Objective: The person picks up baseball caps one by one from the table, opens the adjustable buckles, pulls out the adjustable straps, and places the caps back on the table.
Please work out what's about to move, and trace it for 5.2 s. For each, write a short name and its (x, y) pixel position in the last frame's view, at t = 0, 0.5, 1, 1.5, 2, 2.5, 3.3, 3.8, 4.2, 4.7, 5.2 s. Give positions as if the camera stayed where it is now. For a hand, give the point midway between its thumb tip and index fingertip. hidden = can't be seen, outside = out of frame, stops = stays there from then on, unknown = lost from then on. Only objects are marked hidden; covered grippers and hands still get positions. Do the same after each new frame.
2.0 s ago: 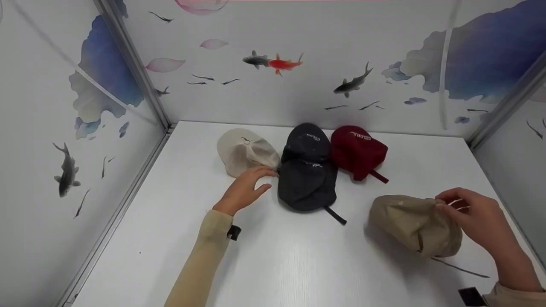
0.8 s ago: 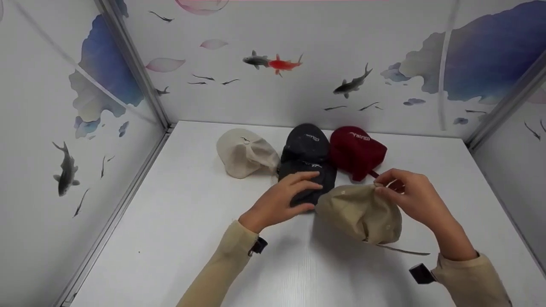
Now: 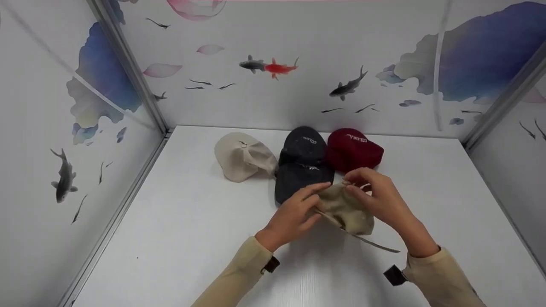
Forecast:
khaki baseball cap: (343, 209) (332, 199) (327, 203) (328, 205) (328, 205) (322, 202) stops
left hand: (327, 212) (320, 200) (318, 199) (316, 197) (316, 201) (324, 214) (324, 211) stops
right hand: (348, 184) (338, 207) (343, 209) (341, 213) (341, 214) (338, 215) (333, 216) (332, 217) (331, 218) (333, 215) (332, 212)

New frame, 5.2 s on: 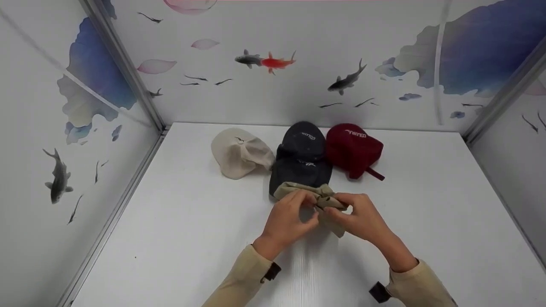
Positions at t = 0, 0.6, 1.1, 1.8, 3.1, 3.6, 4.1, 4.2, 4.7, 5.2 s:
left hand: (319, 208) (315, 204) (313, 205) (307, 206) (299, 201) (308, 207) (308, 207) (307, 207) (299, 204) (294, 201)
right hand: (330, 210) (328, 208) (326, 207) (322, 209) stops

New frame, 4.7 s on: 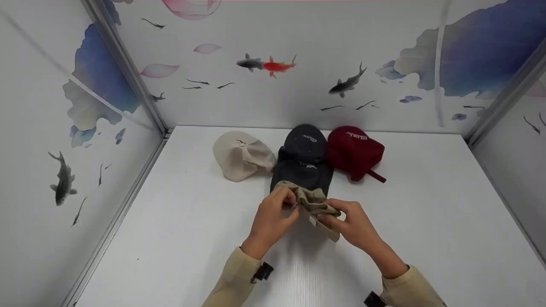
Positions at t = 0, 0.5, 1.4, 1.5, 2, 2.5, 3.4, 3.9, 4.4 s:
khaki baseball cap: (311, 201) (311, 202) (311, 200) (311, 200) (311, 201) (313, 205) (316, 201) (319, 200) (329, 193)
left hand: (300, 206) (295, 203) (311, 212) (311, 214) (309, 218) (296, 209) (301, 195) (302, 199) (301, 204)
right hand: (320, 214) (321, 214) (319, 211) (319, 211) (319, 213) (325, 218) (332, 196) (329, 184) (352, 172)

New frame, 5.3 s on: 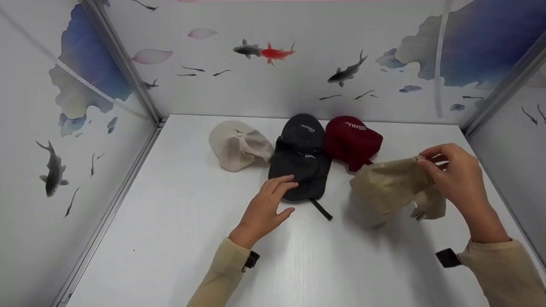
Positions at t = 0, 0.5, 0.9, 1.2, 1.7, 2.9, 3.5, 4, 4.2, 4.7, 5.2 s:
khaki baseball cap: (397, 188) (405, 200) (403, 197) (404, 197) (404, 194) (409, 187) stops
dark gray baseball cap: (301, 174) (301, 174) (301, 174) (301, 174) (301, 174) (300, 177) (303, 184) (306, 182) (307, 181) (308, 183) (310, 189)
left hand: (299, 197) (299, 197) (298, 191) (297, 186) (293, 182) (295, 187) (295, 191) (297, 172) (299, 165) (304, 155) (310, 158)
right hand: (423, 159) (431, 173) (429, 181) (431, 182) (433, 181) (429, 172) (400, 172) (388, 174) (383, 175) (363, 176) (326, 182)

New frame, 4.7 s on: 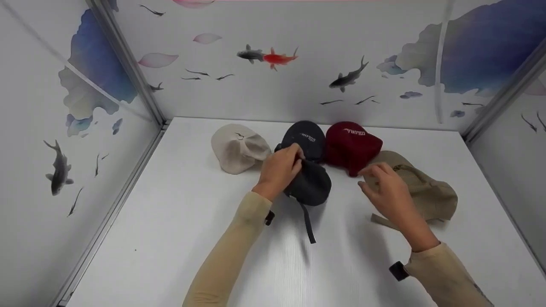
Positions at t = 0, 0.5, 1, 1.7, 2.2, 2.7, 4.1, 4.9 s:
dark gray baseball cap: (307, 182) (310, 186) (313, 188) (313, 189) (314, 190) (314, 192) (314, 188) (311, 183)
left hand: (305, 158) (311, 161) (316, 167) (317, 178) (311, 180) (311, 175) (301, 187) (318, 202)
right hand: (362, 180) (326, 185) (324, 198) (331, 192) (331, 194) (322, 207) (332, 201) (328, 201)

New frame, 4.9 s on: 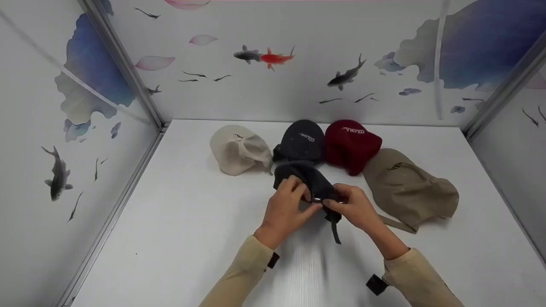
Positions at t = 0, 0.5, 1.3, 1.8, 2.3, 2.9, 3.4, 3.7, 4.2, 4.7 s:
left hand: (317, 202) (314, 200) (310, 201) (309, 201) (312, 200) (312, 193) (309, 183) (309, 186) (313, 197) (317, 200)

